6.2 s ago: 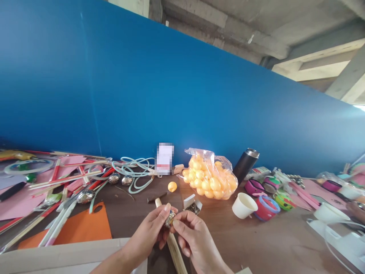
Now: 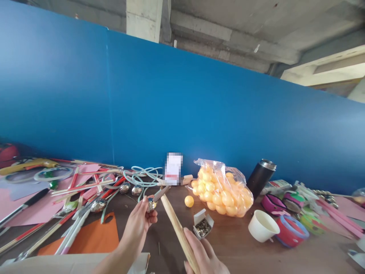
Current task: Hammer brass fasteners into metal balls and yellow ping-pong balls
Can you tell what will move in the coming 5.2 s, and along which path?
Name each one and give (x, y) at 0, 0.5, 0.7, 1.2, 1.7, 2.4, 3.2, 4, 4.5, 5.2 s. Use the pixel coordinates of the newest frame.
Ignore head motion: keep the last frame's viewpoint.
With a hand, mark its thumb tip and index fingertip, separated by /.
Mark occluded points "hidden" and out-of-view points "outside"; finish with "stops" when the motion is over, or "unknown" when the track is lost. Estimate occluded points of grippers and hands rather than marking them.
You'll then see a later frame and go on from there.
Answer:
metal-studded ball: (151, 205) (150, 205) (150, 205) (152, 206) (155, 207) (156, 207) (180, 235) (180, 236) stops
left hand: (151, 198)/(153, 197) (148, 198)/(151, 197) (149, 199)/(151, 198) (151, 199)/(154, 198) (153, 201)/(156, 198) (153, 199)/(157, 200) (179, 223)/(186, 222) (179, 224)/(187, 225) (180, 225)/(187, 225) (181, 227)/(188, 226)

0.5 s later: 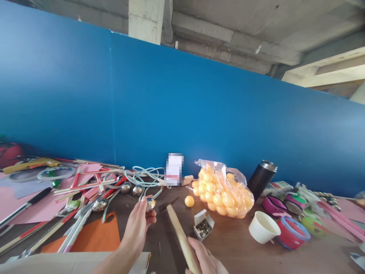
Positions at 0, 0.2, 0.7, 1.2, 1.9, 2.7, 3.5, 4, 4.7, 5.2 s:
metal-studded ball: (149, 205) (150, 205) (152, 206) (154, 207) (155, 207) (180, 235) (179, 236) (179, 236) (180, 238) (179, 239)
left hand: (148, 198)/(151, 197) (149, 199)/(151, 199) (151, 199)/(154, 198) (153, 201)/(156, 199) (152, 200)/(157, 200) (179, 223)/(185, 222) (179, 224)/(186, 225) (180, 225)/(187, 225) stops

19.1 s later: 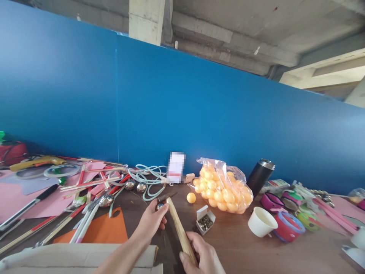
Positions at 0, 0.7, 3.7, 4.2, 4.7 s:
metal-studded ball: (160, 206) (159, 206) (151, 203) (152, 204) (154, 204)
wooden-handled hammer: (179, 228) (180, 227) hidden hidden (179, 236)
left hand: (168, 203)/(167, 203) (168, 202)/(167, 203) (149, 192)/(153, 197) (151, 193)/(155, 197) (154, 194)/(157, 198)

